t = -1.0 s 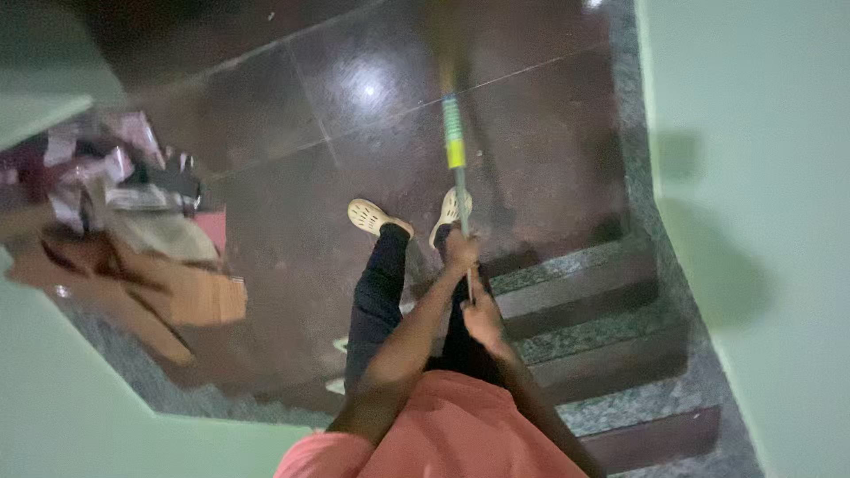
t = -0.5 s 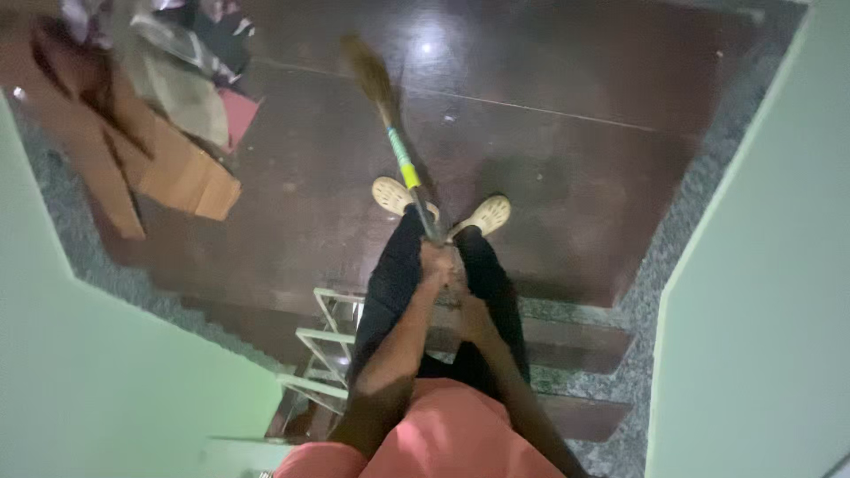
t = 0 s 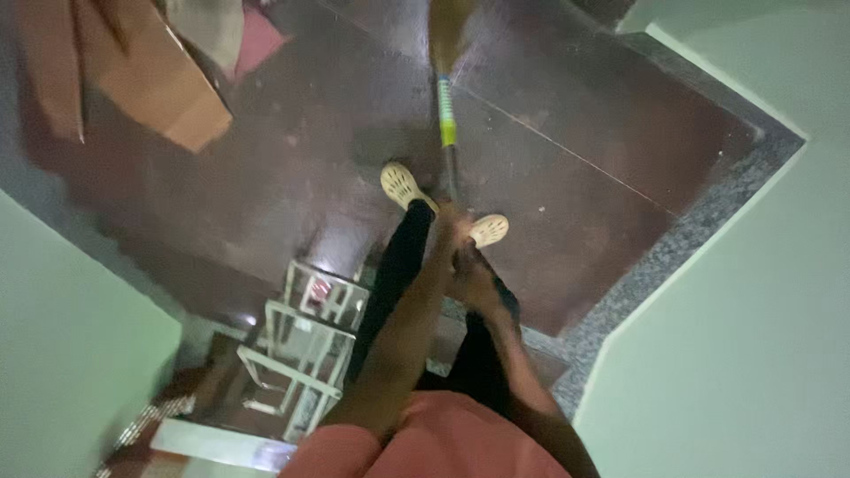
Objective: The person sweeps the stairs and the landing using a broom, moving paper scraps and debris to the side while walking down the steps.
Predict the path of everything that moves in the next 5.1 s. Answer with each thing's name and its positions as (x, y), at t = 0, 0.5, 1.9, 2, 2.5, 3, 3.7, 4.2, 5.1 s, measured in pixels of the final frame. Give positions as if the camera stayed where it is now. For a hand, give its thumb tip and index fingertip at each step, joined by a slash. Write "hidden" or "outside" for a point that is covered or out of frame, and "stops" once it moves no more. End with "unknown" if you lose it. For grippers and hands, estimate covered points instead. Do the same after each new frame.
grass broom with green and yellow handle: (448, 133) (216, 336) (191, 336) (188, 355) (150, 383) (192, 407) (132, 353) (63, 376) (12, 393)
left hand: (467, 217)/(454, 216) (306, 345)/(307, 349) (279, 342)/(283, 333) (272, 353)/(270, 346) (222, 385)/(221, 379) (232, 391)/(250, 393) (187, 363)/(200, 353) (114, 358)/(129, 353) (78, 390)/(91, 379)
right hand: (450, 270)/(461, 243) (306, 440)/(298, 407) (253, 450)/(249, 404) (238, 454)/(227, 413) outside/(198, 437) (223, 467)/(206, 440) (185, 443)/(180, 408) (85, 455)/(69, 422) outside/(46, 450)

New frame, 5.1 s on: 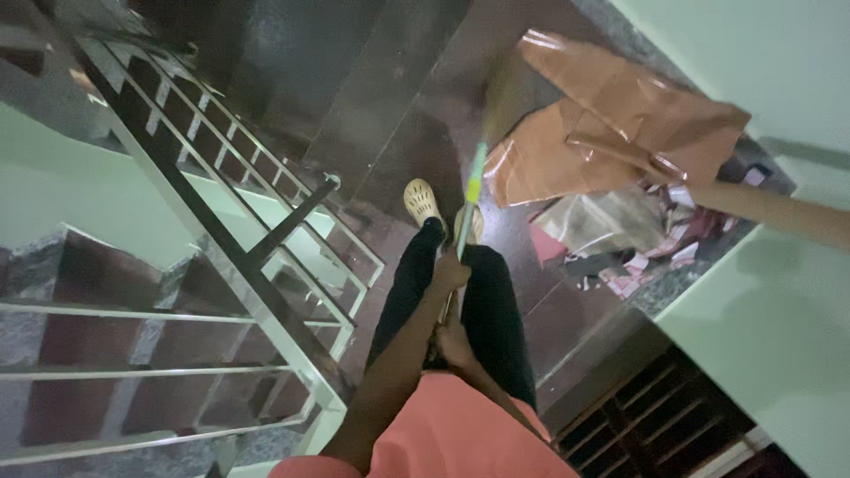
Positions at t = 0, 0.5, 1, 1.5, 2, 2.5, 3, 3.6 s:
grass broom with green and yellow handle: (473, 190) (383, 137) (501, 97) (463, 50) (444, 34) (236, 144) (256, 152) (287, 119)
left hand: (462, 260)/(450, 243) (422, 201)/(412, 194) (501, 184)/(491, 181) (496, 159)/(483, 162) (468, 128)/(462, 141) (327, 117)/(332, 115) (319, 101)/(322, 102) (336, 48)/(338, 50)
right hand: (429, 312)/(455, 287) (422, 266)/(424, 221) (470, 211)/(481, 205) (495, 184)/(496, 161) (449, 170)/(452, 176) (378, 133)/(375, 127) (324, 90)/(344, 70) outside

